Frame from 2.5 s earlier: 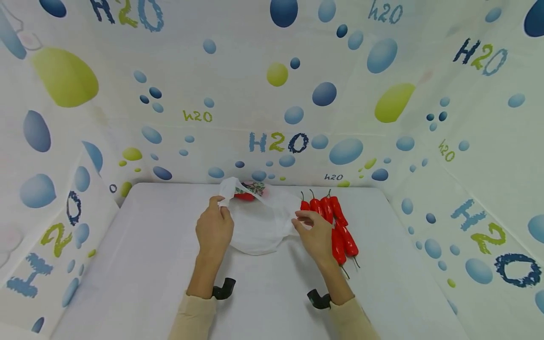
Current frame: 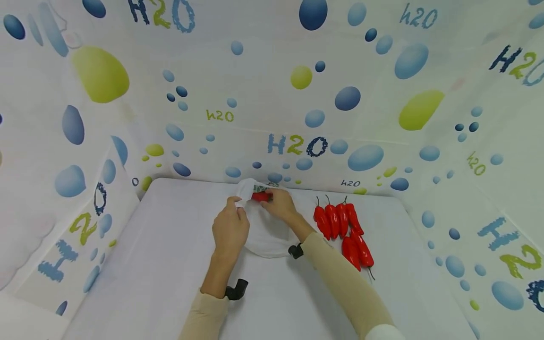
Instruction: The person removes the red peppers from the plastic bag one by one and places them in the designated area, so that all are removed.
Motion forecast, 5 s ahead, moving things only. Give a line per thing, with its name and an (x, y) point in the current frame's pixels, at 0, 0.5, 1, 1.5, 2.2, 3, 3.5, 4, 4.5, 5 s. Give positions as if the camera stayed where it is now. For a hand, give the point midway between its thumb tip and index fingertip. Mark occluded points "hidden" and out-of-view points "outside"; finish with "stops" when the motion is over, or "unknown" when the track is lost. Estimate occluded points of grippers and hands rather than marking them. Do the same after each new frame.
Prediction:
slender red pepper: (264, 196) (264, 197) (262, 199) (264, 199) (266, 200) (277, 199) (283, 199) (291, 205) (305, 213) (317, 223)
right hand: (257, 197) (257, 197) (258, 200) (260, 200) (266, 204) (278, 207) (286, 209) (293, 217) (306, 225) (316, 237)

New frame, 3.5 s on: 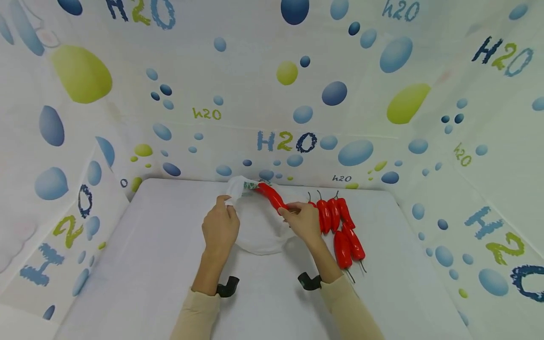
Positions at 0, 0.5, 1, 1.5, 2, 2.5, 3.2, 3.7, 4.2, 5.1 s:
slender red pepper: (273, 196) (281, 202) (295, 209) (307, 219) (316, 231) (327, 239) (336, 249) (334, 252) (334, 252) (330, 248)
right hand: (276, 206) (283, 214) (296, 221) (307, 233) (312, 244) (324, 252) (332, 264) stops

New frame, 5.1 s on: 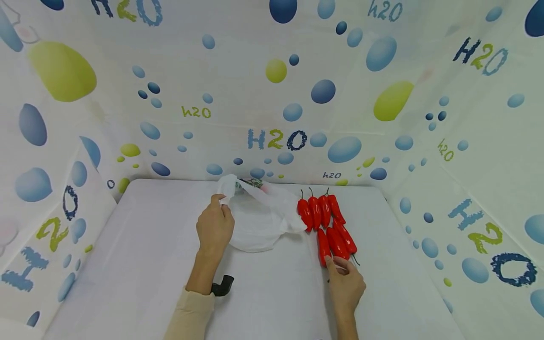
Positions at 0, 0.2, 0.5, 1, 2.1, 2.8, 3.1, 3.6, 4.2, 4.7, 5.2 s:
right hand: (325, 257) (324, 253) (314, 243) (294, 228) (255, 214) (246, 205) (248, 199) (248, 196) (250, 197) (254, 201) (256, 201)

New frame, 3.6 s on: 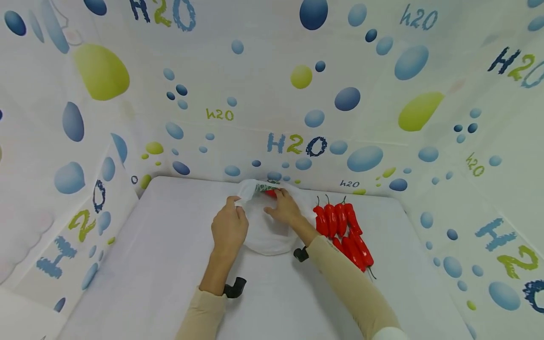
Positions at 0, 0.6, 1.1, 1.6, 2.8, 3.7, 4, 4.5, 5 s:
plump red pepper: (272, 194) (271, 198) (272, 200) (273, 201) (280, 200) (309, 222) (322, 234) (331, 248) (333, 254)
right hand: (264, 199) (266, 200) (270, 204) (272, 205) (281, 212) (304, 238) (316, 251) (325, 264) (326, 268)

